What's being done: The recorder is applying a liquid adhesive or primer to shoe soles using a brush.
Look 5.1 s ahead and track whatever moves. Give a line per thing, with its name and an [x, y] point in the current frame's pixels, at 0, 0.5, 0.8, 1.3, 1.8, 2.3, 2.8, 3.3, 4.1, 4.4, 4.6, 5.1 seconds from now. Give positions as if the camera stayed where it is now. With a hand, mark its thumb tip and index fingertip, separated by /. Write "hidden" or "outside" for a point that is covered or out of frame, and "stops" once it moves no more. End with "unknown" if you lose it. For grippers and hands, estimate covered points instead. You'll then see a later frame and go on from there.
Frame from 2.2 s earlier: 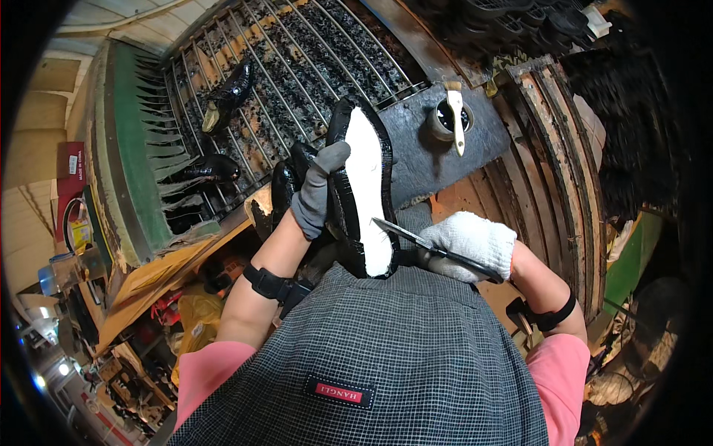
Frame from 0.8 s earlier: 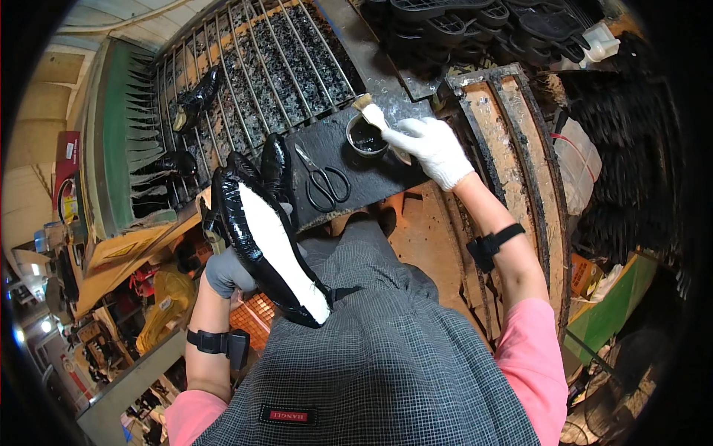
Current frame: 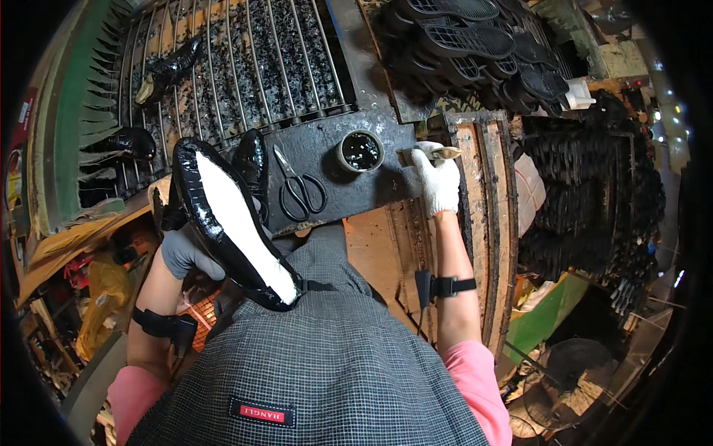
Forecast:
wooden-handled brush: [432, 154] [406, 145] [404, 152] [452, 216] [465, 222] [468, 282] [421, 90] [423, 150] [438, 253] [473, 278] [491, 288] [519, 268]
black shoe with white bottom: [234, 223] [215, 205] [228, 161] [364, 235] [386, 231] [342, 201] [280, 186] [295, 195] [339, 212] [369, 226] [400, 241] [457, 206]
left hand: [216, 279]/[247, 210] [208, 251]/[226, 199] [246, 212]/[251, 176] [364, 201]/[378, 181] [379, 199]/[401, 188] [313, 253]/[348, 160] [250, 235]/[281, 157] [270, 179]/[308, 153] [336, 154]/[367, 167] [367, 173]/[407, 198] [421, 240]/[431, 225] [473, 186]/[465, 182]
right hand: [414, 158]/[419, 152] [390, 145]/[395, 136] [390, 152]/[397, 143] [456, 209]/[447, 197] [456, 213]/[450, 207] [455, 274]/[458, 269] [422, 74]/[398, 77] [398, 138]/[388, 128] [402, 271]/[412, 255] [447, 306]/[454, 278] [473, 316]/[479, 295] [512, 263]/[509, 252]

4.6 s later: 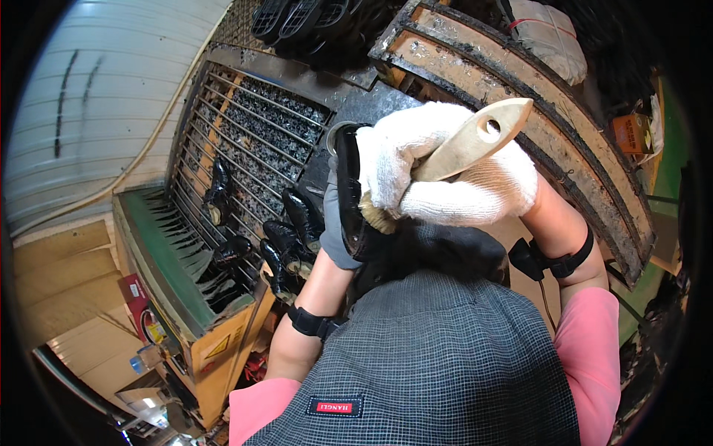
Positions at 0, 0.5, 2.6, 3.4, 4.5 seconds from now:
wooden-handled brush: [440, 164] [537, 103] [384, 104] [409, 149] [235, 118]
black shoe with white bottom: [354, 192] [410, 113] [415, 31] stops
black shoe with white bottom: [277, 269] hidden [264, 228] [341, 186] [273, 223]
left hand: [372, 176]/[398, 151] [397, 87]/[412, 86] [290, 205]/[280, 178] [341, 164]/[324, 129] [272, 255]/[279, 200]
right hand: [410, 216]/[396, 189] [520, 105]/[512, 97] [383, 100]/[374, 98] [389, 149]/[386, 148] [219, 123]/[235, 125]

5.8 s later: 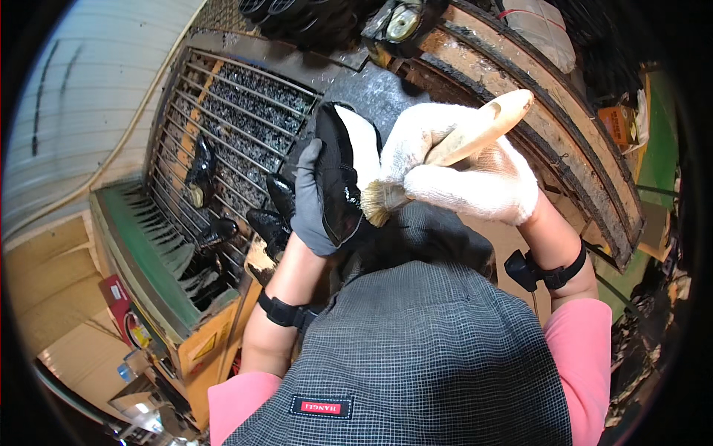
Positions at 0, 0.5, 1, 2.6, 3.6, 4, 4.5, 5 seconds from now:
wooden-handled brush: [443, 154] [576, 119] [543, 145] [408, 94] [434, 184] [356, 111] [256, 93] [320, 189]
black shoe with white bottom: [345, 173] [436, 105] [501, 26] [485, 45] stops
black shoe with white bottom: [267, 232] hidden hidden [247, 207] [324, 169] [292, 198] [270, 202] [287, 198]
left hand: [317, 141]/[361, 123] [439, 68]/[445, 64] [506, 68]/[486, 15] [270, 180]/[248, 149] [321, 167]/[306, 120] [290, 252]/[287, 176] [264, 240]/[276, 172] [254, 184]/[282, 167]
right hand: [409, 190]/[400, 162] [569, 115]/[561, 109] [537, 138]/[532, 132] [405, 87]/[396, 82] [415, 211]/[415, 183] [336, 99]/[337, 111] [236, 101]/[241, 107] [294, 222]/[303, 214]

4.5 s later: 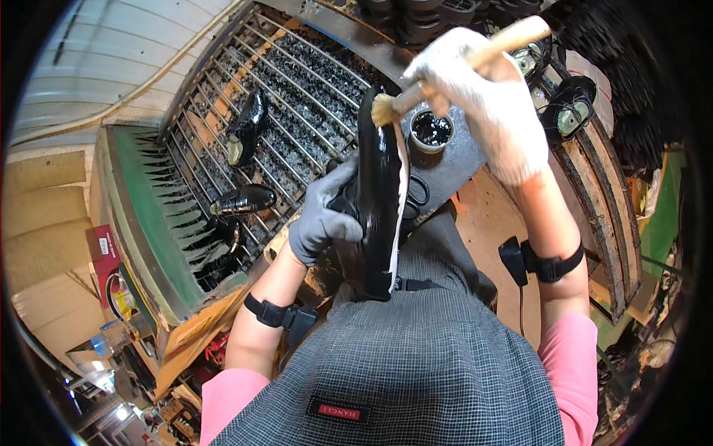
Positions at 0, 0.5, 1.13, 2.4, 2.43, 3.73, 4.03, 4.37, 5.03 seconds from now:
wooden-handled brush: [455, 72] [509, 204] [597, 222] [656, 227] [660, 216] [652, 269] [598, 184] [460, 108] [447, 123]
black shoe with white bottom: [379, 192] [392, 191] [448, 193] [590, 228] [588, 228] [599, 156] stops
black shoe with white bottom: hidden hidden [413, 202] [413, 202] [413, 202] [413, 202] [413, 202] [342, 215] [276, 202]
left hand: [366, 235]/[373, 158] [354, 165]/[391, 156] [474, 200]/[480, 170] [590, 239]/[607, 261] [588, 238]/[605, 262] [588, 189]/[606, 150] [379, 204]/[343, 162] [355, 229]/[335, 215] [264, 233]/[285, 203]
right hand: [428, 67]/[419, 75] [474, 229]/[474, 222] [575, 254]/[569, 229] [655, 228]/[654, 215] [655, 218]/[655, 204] [660, 283]/[658, 259] [604, 184]/[592, 171] [449, 117]/[454, 109] [449, 121]/[448, 112]

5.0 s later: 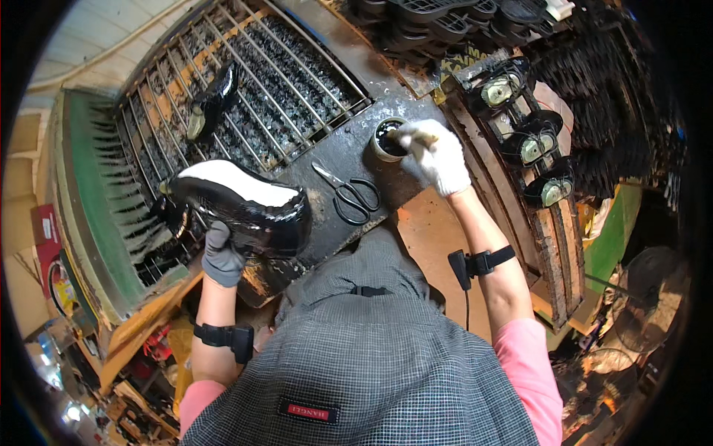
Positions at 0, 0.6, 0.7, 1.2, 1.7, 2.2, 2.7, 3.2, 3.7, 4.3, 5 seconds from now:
wooden-handled brush: [410, 136] [489, 185] [510, 159] [533, 177] [556, 224] [538, 230] [474, 98] [476, 108] [460, 257] [469, 200] [501, 185]
black shoe with white bottom: [239, 206] [547, 222] [574, 227] [569, 225] [508, 202] [466, 198] [391, 228] [386, 229] [392, 208] [377, 206] [367, 216]
left hand: [212, 232]/[233, 200] [400, 175]/[392, 134] [410, 177]/[421, 140] [436, 169]/[462, 140] [420, 180]/[430, 123] [394, 255]/[395, 178] [346, 260]/[343, 188] [349, 249]/[357, 179] [350, 188]/[372, 166] [344, 156]/[384, 151] [377, 190]/[409, 187]
right hand: [412, 134]/[413, 125] [497, 174]/[485, 166] [505, 154]/[496, 148] [525, 170]/[520, 166] [539, 231]/[541, 221] [528, 231]/[536, 214] [470, 88]/[452, 88] [453, 107]/[440, 98] [439, 263]/[439, 251] [438, 224]/[438, 203] [472, 216]/[467, 196]

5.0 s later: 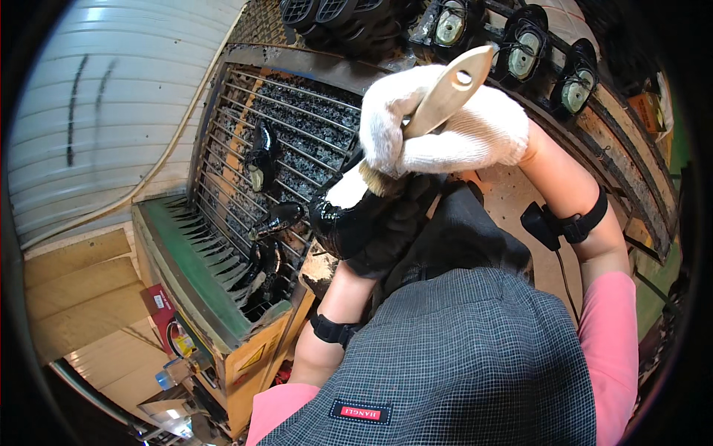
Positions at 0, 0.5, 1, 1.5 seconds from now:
wooden-handled brush: [423, 120] [610, 179] [617, 235] [505, 138]
black shoe with white bottom: [354, 206] [532, 136] [622, 105] [621, 115]
left hand: [374, 179]/[408, 163] [542, 138]/[525, 96] [630, 130]/[617, 95] [438, 235]/[435, 221]
right hand: [400, 168]/[390, 152] [592, 180]/[600, 174] [614, 224]/[614, 224] [503, 145]/[496, 126]

